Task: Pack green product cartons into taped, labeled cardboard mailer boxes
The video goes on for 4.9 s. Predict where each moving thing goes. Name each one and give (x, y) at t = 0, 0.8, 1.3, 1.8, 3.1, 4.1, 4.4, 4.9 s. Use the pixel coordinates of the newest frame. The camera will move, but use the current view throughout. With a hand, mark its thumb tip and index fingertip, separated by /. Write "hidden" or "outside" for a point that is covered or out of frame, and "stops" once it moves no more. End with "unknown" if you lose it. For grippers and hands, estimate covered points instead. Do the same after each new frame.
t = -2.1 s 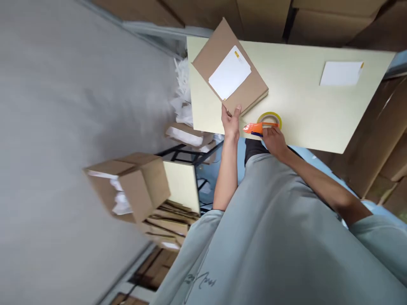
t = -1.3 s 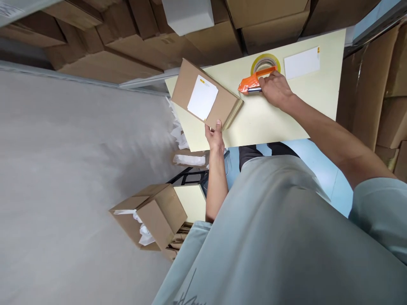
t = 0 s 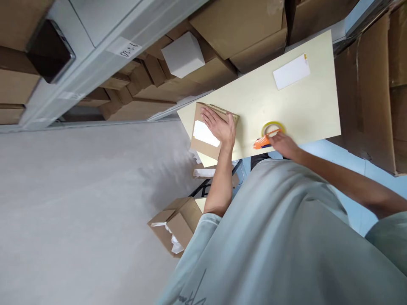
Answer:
brown cardboard mailer box: (213, 131) (212, 131) (201, 141) (201, 141) (213, 128) (213, 131) (211, 133) (216, 126)
orange and blue tape dispenser: (269, 136) (261, 108) (243, 95) outside hidden outside stops
left hand: (230, 111)/(210, 104) (244, 130)/(229, 111) (235, 126)/(220, 103) (79, 4)/outside (235, 135)/(231, 121) (215, 153)/(206, 141) (207, 141)/(193, 128) (204, 125)/(211, 131)
right hand: (276, 141)/(268, 136) (262, 122)/(260, 113) (237, 104)/(249, 89) outside (238, 127)/(233, 120) unknown

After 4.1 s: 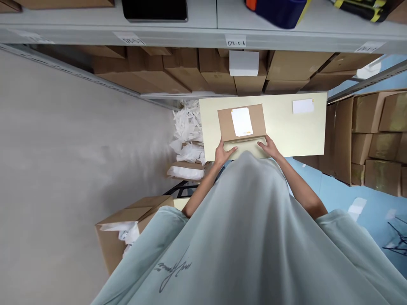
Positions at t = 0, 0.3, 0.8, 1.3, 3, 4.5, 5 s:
brown cardboard mailer box: (242, 126) (251, 125) (251, 122) (259, 117) (257, 121) stops
white shipping label with yellow mark: (303, 106) (303, 106) (303, 106) (303, 106) (297, 105) (316, 105) (323, 115)
left hand: (239, 145)/(227, 134) (245, 131)/(230, 118) (238, 119)/(237, 126) (241, 133)/(238, 124) (292, 108)/(289, 107) (304, 112)/(306, 104) (304, 110)/(306, 106)

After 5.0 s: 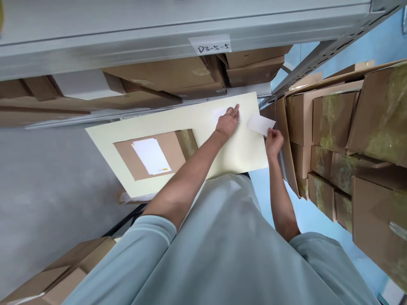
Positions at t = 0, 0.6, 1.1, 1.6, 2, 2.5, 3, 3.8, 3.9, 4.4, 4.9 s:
white shipping label with yellow mark: (261, 125) (157, 187) outside outside outside outside outside (61, 230) (78, 226) (108, 210) (110, 223)
left hand: (238, 120)/(243, 112) (154, 197)/(177, 183) (19, 297)/(68, 260) outside outside (42, 206)/(46, 206) outside (56, 249)/(89, 225) (66, 248)/(96, 225) (108, 223)/(123, 212) (119, 214)/(127, 208)
right hand: (270, 126)/(268, 132) (185, 188)/(186, 171) (19, 302)/(50, 252) outside outside (13, 282)/(39, 276) (31, 296)/(55, 282) (117, 210)/(137, 200) (122, 205)/(142, 195) (139, 199)/(151, 198) (132, 227)/(139, 225)

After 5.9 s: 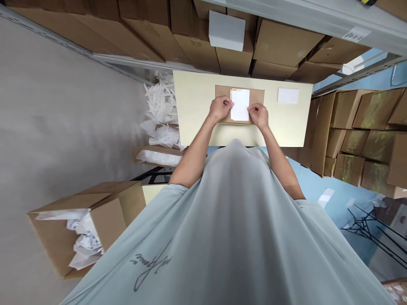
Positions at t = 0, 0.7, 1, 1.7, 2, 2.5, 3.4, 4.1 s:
brown cardboard mailer box: (240, 105) (240, 105) (240, 105) (240, 105) (240, 105) (240, 105) (260, 119) (343, 229)
white shipping label with yellow mark: (240, 104) (239, 105) (239, 105) (239, 105) (239, 105) (239, 105) (262, 119) (348, 231)
left hand: (232, 104)/(231, 106) (232, 103)/(230, 103) (241, 104)/(240, 97) (238, 117)/(238, 99) (238, 117)/(239, 104) (236, 116)/(235, 102) (242, 128)/(238, 120) (335, 231)/(323, 213)
right hand: (248, 107)/(248, 110) (247, 107)/(248, 110) (240, 107)/(240, 99) (237, 116)/(240, 98) (238, 110)/(240, 96) (242, 121)/(242, 109) unknown

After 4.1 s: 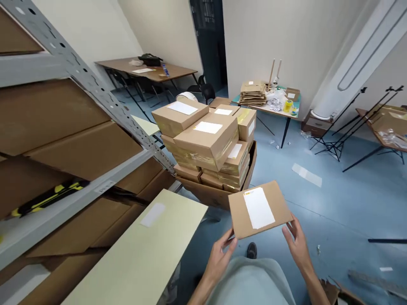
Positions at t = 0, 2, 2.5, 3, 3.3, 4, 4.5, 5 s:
brown cardboard mailer box: (259, 209) (195, 93) (200, 95) (200, 95) (200, 95) hidden hidden hidden
white shipping label with yellow mark: (259, 208) (193, 88) (194, 90) (194, 90) hidden hidden hidden hidden
left hand: (237, 237)/(240, 227) (189, 101)/(187, 103) (217, 86)/(208, 85) (254, 106)/(242, 106) (258, 142)/(247, 143) outside unknown
right hand: (282, 225)/(284, 210) (205, 90)/(208, 90) (220, 86)/(218, 88) (253, 109)/(249, 110) (257, 146)/(252, 148) outside unknown

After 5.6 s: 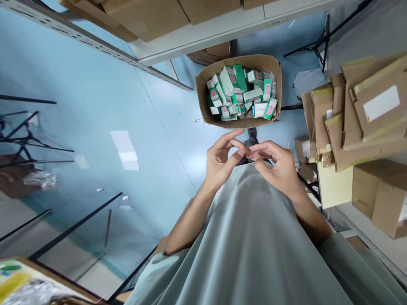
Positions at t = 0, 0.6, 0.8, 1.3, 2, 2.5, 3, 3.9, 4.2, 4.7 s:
green product carton: (216, 96) (216, 96) (216, 96) (208, 92) (216, 105) (246, 160) (276, 256) outside outside (311, 301)
left hand: (249, 149)/(243, 131) (207, 90)/(203, 87) (200, 91)/(197, 90) (198, 102)/(197, 103) (192, 96)/(189, 93) (247, 120)/(250, 105) (324, 275)/(323, 253) outside outside outside/(317, 304)
right hand: (249, 157)/(248, 152) (212, 96)/(217, 97) (210, 99)/(214, 100) (206, 102)/(214, 97) (213, 116)/(223, 116) (236, 179)/(246, 172) (263, 268)/(268, 255) outside/(296, 286) outside/(303, 290) outside/(301, 291)

